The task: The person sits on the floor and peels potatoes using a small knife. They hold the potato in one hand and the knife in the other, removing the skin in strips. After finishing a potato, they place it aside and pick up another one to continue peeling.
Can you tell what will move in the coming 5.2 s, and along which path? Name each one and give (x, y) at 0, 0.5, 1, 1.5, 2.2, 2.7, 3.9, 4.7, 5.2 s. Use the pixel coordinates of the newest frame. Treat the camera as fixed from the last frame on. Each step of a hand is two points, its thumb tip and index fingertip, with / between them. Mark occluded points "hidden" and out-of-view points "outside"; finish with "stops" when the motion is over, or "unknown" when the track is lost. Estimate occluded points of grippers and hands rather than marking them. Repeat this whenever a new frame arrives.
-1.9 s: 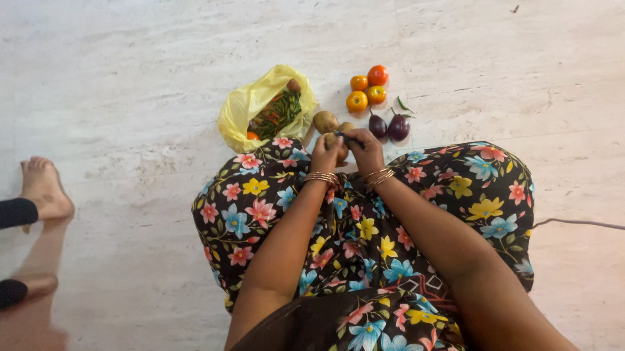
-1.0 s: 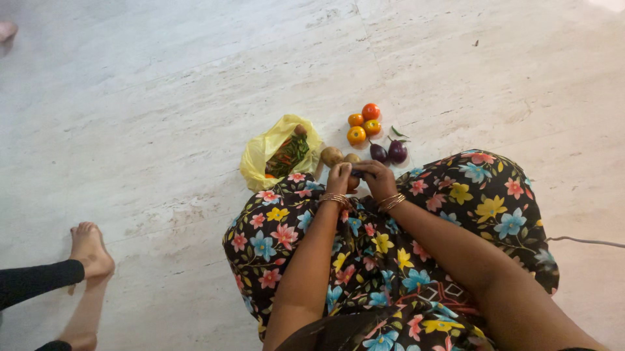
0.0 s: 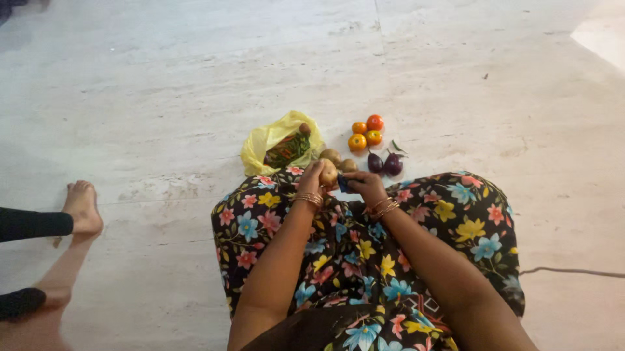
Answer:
partly peeled potato: (327, 173) (333, 173) (335, 174) (330, 172) (339, 176) (336, 174) (339, 177) stops
small blue-handled knife: (346, 183) (361, 165) (349, 169) (344, 170) (350, 169) stops
left hand: (321, 157)/(325, 156) (330, 162)/(328, 157) (333, 165)/(334, 164) (329, 161)/(329, 160) (337, 166)/(338, 165) (335, 163)/(332, 156) (339, 168)/(337, 168) (336, 166)/(336, 166) (344, 173)/(342, 170)
right hand: (349, 183)/(345, 177) (367, 174)/(359, 155) (354, 174)/(346, 165) (351, 176)/(342, 168) (355, 173)/(348, 164) stops

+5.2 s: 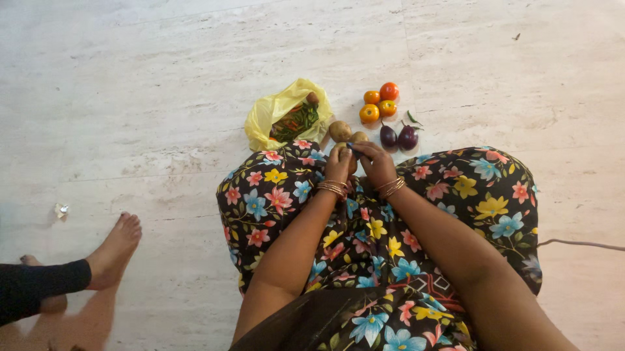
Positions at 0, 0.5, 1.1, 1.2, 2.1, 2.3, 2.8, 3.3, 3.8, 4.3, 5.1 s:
left hand: (349, 150)/(346, 147) (350, 151)/(346, 147) (346, 148)/(341, 147) (353, 152)/(347, 148) (334, 143)/(332, 141) (343, 146)/(342, 143) (339, 145)/(338, 146) (341, 146)/(336, 142) (340, 146)/(333, 146) (341, 149)/(336, 152) (344, 152)/(342, 160)

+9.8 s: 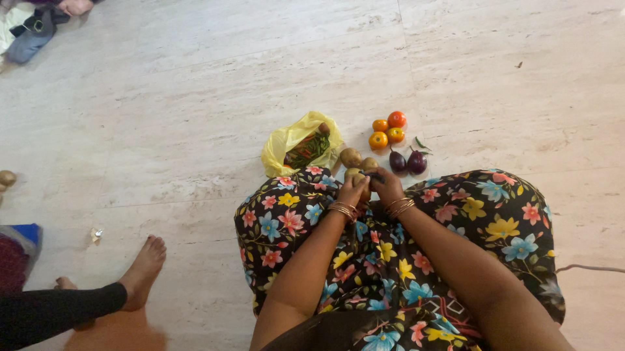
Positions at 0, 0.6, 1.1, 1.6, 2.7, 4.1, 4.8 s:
small blue-handled knife: (372, 175) (370, 177) (361, 182) (359, 180) (358, 177) (366, 176) (363, 175)
left hand: (367, 178)/(357, 175) (364, 174)/(357, 173) (354, 171)/(348, 173) (349, 169)/(345, 163) (345, 173)/(349, 173) (355, 177)/(355, 178) (349, 175)/(351, 175)

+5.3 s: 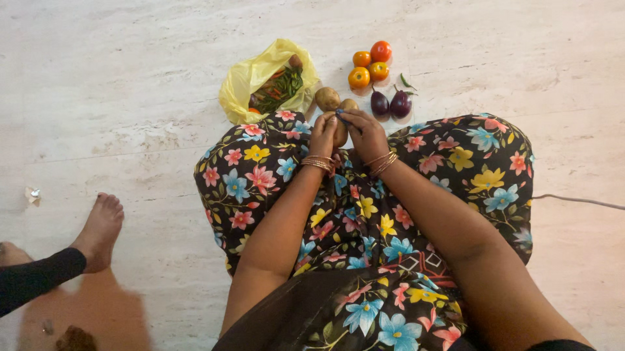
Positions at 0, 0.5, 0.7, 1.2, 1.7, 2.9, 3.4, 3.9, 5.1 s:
partly peeled potato: (334, 131) (317, 120) (330, 125) (322, 125) (320, 124) (324, 130) (316, 128) (322, 130) (325, 129)
small blue-handled knife: (345, 117) (337, 120) (349, 121) (335, 121) (336, 123) (335, 122) (328, 129) (339, 129) (344, 126)
left hand: (333, 119)/(335, 116) (310, 110)/(313, 107) (324, 112)/(328, 111) (316, 115)/(320, 113) (315, 111)/(317, 112) (319, 109)/(331, 114) (308, 107)/(320, 107) (317, 112)/(325, 111) (315, 112)/(323, 111)
right hand: (348, 125)/(341, 114) (342, 130)/(336, 120) (349, 125)/(344, 114) (341, 131)/(334, 122) (340, 131)/(333, 120) (348, 135)/(332, 123) (339, 142)/(324, 129) (343, 132)/(334, 120) (345, 128)/(340, 117)

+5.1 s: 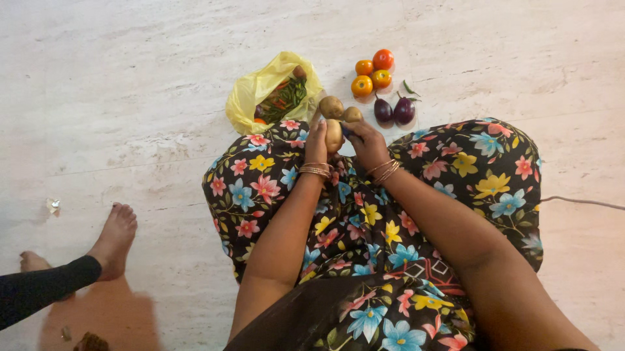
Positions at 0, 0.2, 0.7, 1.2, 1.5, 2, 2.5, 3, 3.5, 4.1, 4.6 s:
small blue-handled knife: (348, 133) (334, 134) (349, 133) (354, 129) (342, 137) (349, 134) (356, 132) (342, 134) (336, 135) (337, 134) (347, 133)
left hand: (320, 120)/(329, 118) (312, 118)/(319, 115) (323, 120)/(327, 118) (331, 124)/(335, 125) (325, 122)/(324, 121) (328, 121)/(330, 122) (340, 126)/(340, 129) (333, 121)/(340, 127) (323, 119)/(327, 119) (320, 119)/(329, 119) (327, 125)/(333, 126)
right hand: (349, 135)/(343, 124) (344, 145)/(333, 133) (347, 138)/(342, 125) (350, 135)/(346, 123) (342, 140)/(337, 130) (347, 139)/(343, 128) (352, 137)/(348, 125) (351, 140)/(340, 130) (347, 142)/(335, 131) (352, 141)/(334, 132) (350, 137)/(341, 126)

